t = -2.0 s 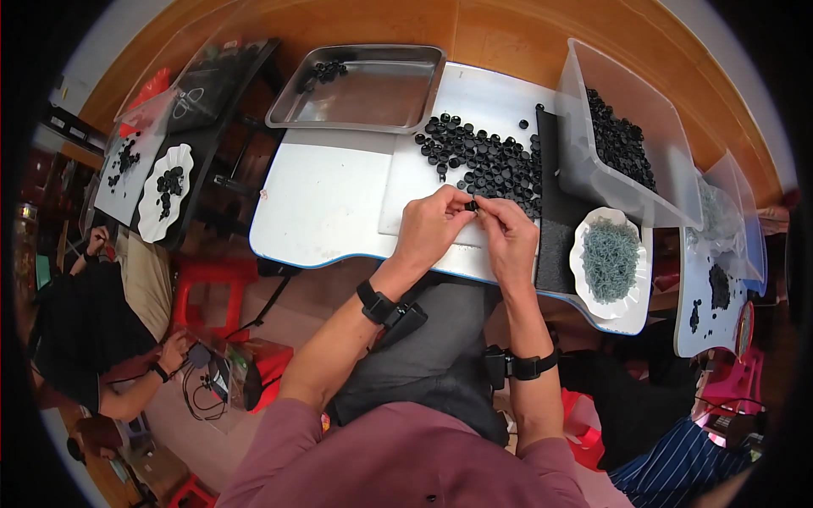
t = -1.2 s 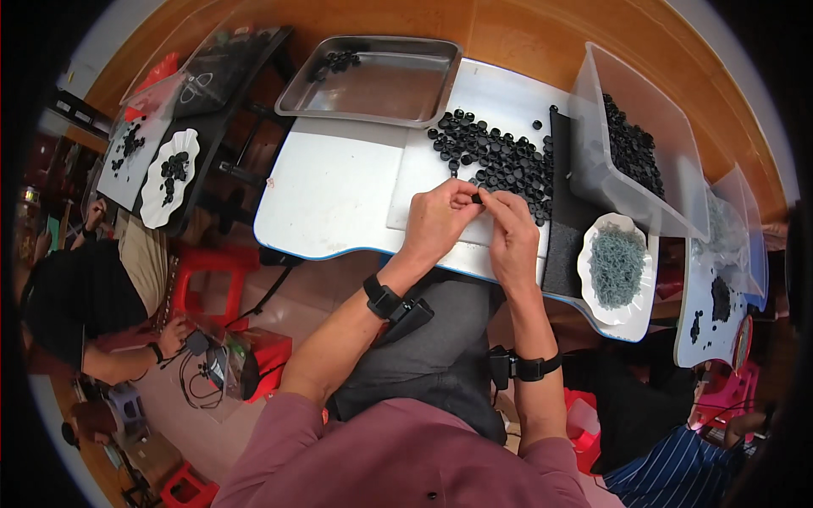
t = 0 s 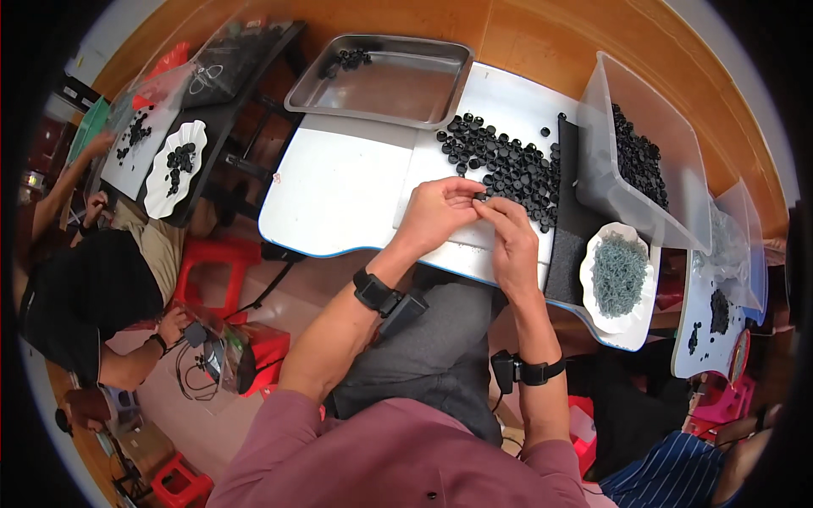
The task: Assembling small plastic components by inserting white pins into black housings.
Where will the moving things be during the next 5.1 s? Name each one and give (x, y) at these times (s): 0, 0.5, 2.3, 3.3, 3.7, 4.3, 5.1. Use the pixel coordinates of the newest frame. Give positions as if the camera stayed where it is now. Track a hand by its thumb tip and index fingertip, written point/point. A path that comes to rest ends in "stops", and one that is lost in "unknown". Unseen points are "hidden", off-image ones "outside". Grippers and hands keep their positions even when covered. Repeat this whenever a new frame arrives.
round black plastic housing: hidden hidden (458, 166) (480, 197) (482, 203) (481, 204) (493, 206)
small pale plastic pin: hidden hidden hidden hidden hidden (638, 273) (495, 214)
left hand: (477, 204)/(479, 191) (480, 208)/(479, 195) (452, 169)/(451, 160) (478, 204)/(480, 190) (478, 209)/(485, 199) (478, 209)/(486, 199) (489, 211)/(499, 198)
right hand: (499, 226)/(482, 199) (501, 219)/(489, 202) (517, 209)/(517, 202) (534, 245)/(536, 237) (634, 296)/(637, 287) (638, 279)/(638, 275) (501, 216)/(502, 209)

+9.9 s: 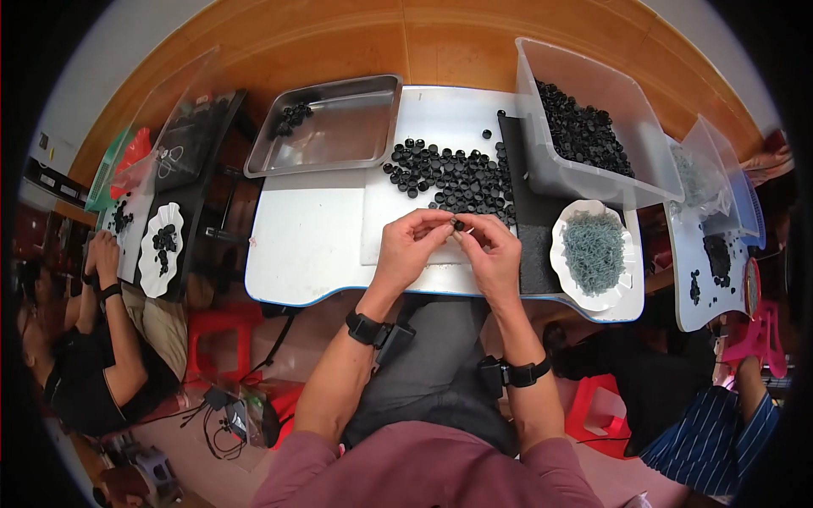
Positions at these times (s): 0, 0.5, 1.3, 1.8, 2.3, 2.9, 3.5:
round black plastic housing: (413, 193) (413, 193) (413, 192) (413, 196) (409, 220) (444, 227) (444, 229)
left hand: (446, 228)/(449, 215) (449, 231)/(451, 223) (417, 199)/(408, 183) (412, 201)/(405, 192) (406, 226)/(402, 210) (447, 234)/(441, 220) (441, 237)/(440, 222)

